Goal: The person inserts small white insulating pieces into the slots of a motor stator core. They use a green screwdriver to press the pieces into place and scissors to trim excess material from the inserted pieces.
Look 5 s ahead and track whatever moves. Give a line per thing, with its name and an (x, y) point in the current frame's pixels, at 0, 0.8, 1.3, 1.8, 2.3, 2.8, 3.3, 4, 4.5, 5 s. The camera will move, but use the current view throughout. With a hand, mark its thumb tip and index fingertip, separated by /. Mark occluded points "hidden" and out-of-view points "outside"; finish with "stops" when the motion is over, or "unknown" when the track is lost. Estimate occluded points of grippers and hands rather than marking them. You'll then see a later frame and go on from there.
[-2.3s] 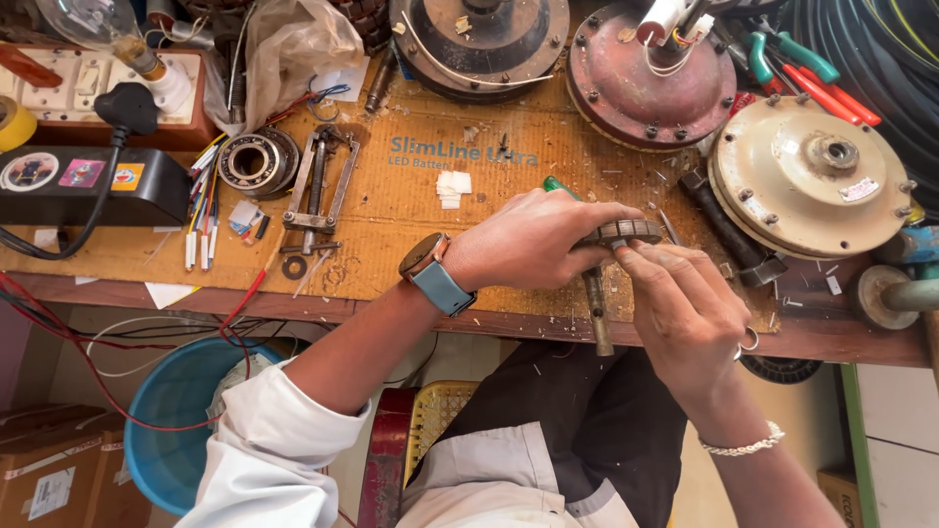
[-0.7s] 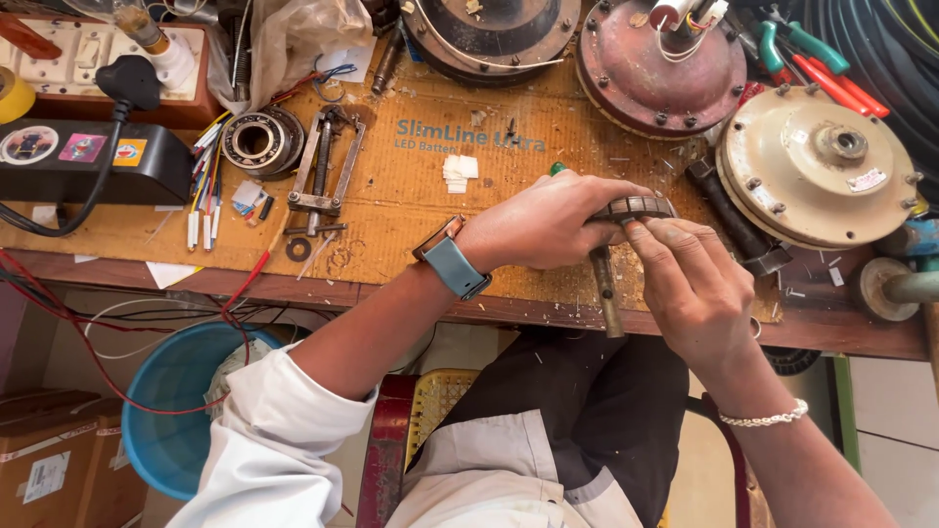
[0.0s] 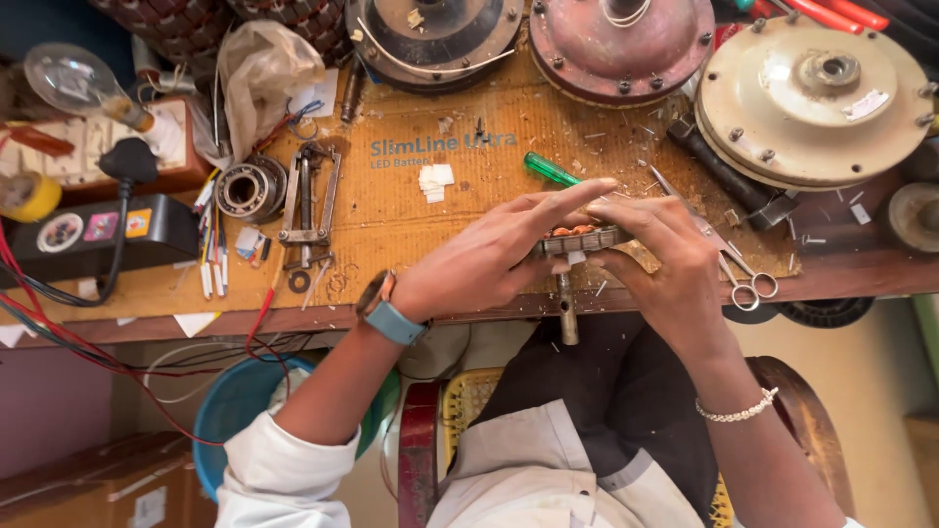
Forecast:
motor stator with copper coils and shaft: (575, 241) (578, 244) (579, 243) (572, 267) (569, 268) (569, 262) (572, 270) (562, 261) stops
left hand: (567, 278)/(600, 175) (578, 268)/(569, 215) (572, 260)/(572, 217) (580, 290)/(572, 238) (568, 301)/(568, 261) (570, 296)/(569, 260) (569, 308)/(570, 256) (536, 302)/(570, 262) (559, 290)/(558, 278) (566, 293)/(568, 281)
right hand: (593, 257)/(603, 201) (580, 271)/(597, 217) (574, 262)/(594, 219) (579, 289)/(590, 242) (587, 301)/(594, 257) (588, 302)/(594, 262) (586, 297)/(590, 231) (588, 297)/(583, 238) (579, 293)/(596, 246) (586, 291)/(600, 251)

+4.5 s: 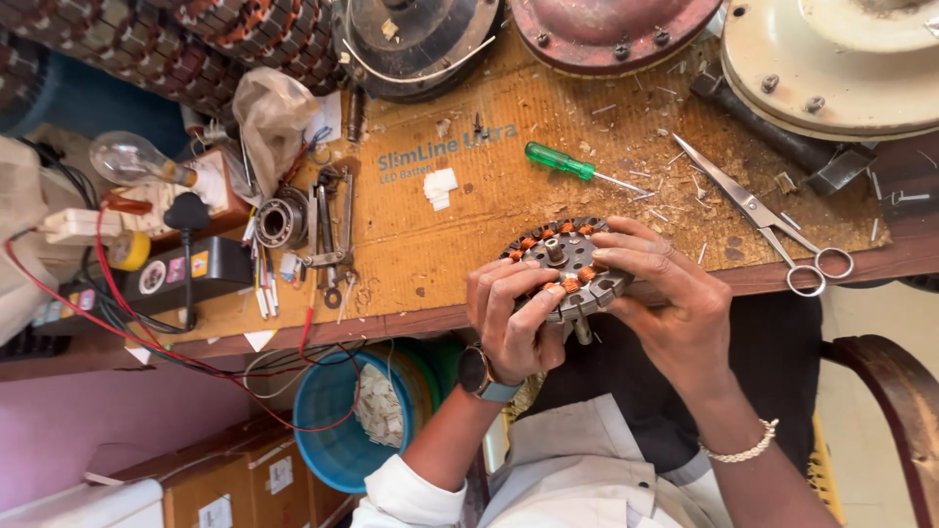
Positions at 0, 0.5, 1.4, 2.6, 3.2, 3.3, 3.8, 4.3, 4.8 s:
motor stator with copper coils and shaft: (565, 270) (573, 268) (590, 267) (583, 267) stops
green-handled screwdriver: (580, 169) (580, 169) (580, 169) (782, 321) (715, 326) (712, 337) (673, 350) (678, 329) (660, 332)
left hand: (561, 300)/(554, 290) (577, 300)/(570, 290) (603, 309)/(597, 276) (582, 300)/(569, 285) (583, 310)/(581, 287) (584, 311)/(582, 288) (587, 314)/(585, 282) (585, 320)/(598, 278) (585, 320)/(601, 278)
right hand: (590, 300)/(600, 249) (599, 296)/(614, 250) (638, 205)/(633, 185) (767, 334)/(786, 300) (694, 329)/(730, 293) (698, 344)/(726, 298) (654, 360)/(643, 318) (632, 326)/(634, 297) (620, 325)/(634, 300)

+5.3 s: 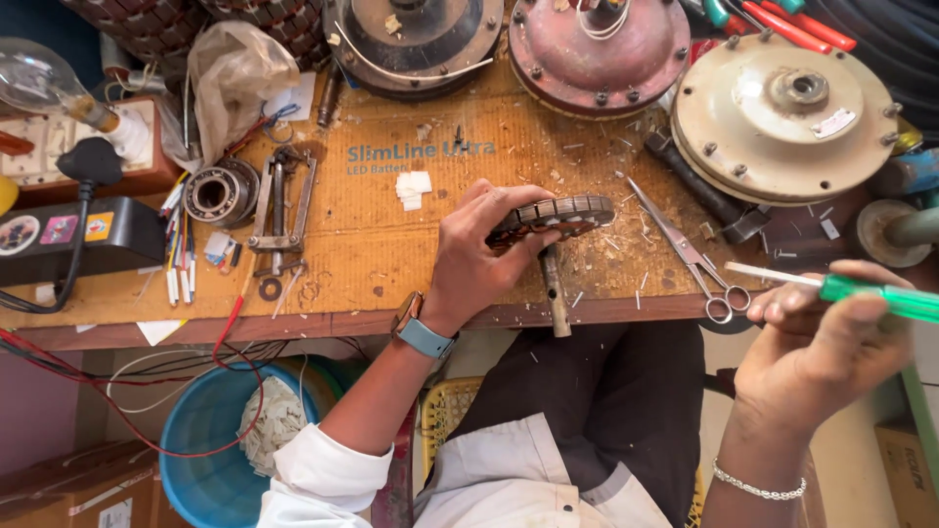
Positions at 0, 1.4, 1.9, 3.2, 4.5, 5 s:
motor stator with copper coils and shaft: (550, 220) (603, 228) (603, 226) (588, 251) (562, 212) (571, 227)
green-handled screwdriver: (848, 290) (720, 239) (706, 228) (703, 270) (639, 330) (692, 313)
left hand: (554, 238)/(544, 198) (592, 249)/(604, 209) (591, 251)/(616, 205) (585, 270)/(613, 221) (557, 228)/(557, 190) (546, 245)/(574, 210)
right hand: (867, 313)/(828, 292) (700, 243)/(704, 211) (677, 226)/(689, 205) (681, 273)/(691, 243) (608, 327)/(610, 310) (651, 308)/(687, 289)

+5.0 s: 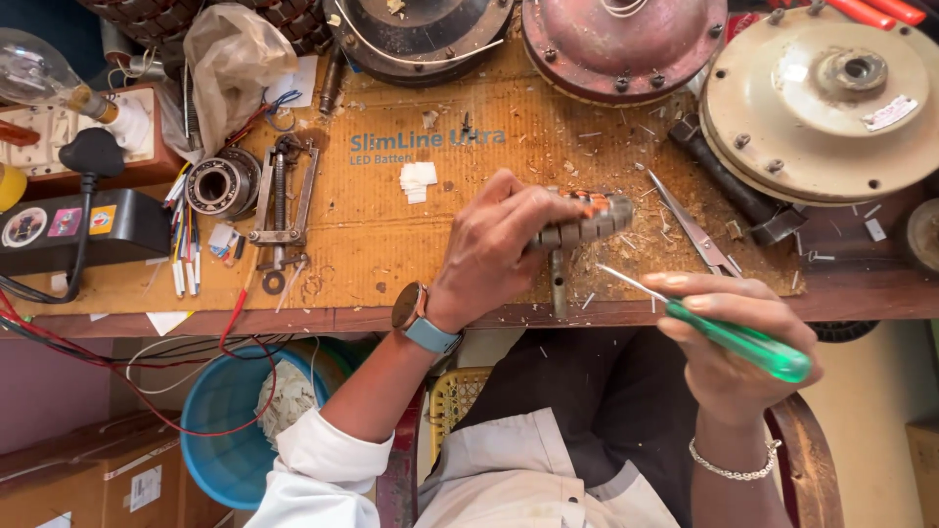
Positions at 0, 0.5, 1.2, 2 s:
green-handled screwdriver: (701, 321) (664, 300) (648, 329) (704, 273)
left hand: (547, 241)/(576, 207) (561, 255)/(584, 208) (548, 246)/(588, 204) (536, 243)/(587, 210)
right hand: (657, 313)/(696, 294) (610, 283)/(635, 268) (589, 309)/(600, 289) (671, 279)/(685, 252)

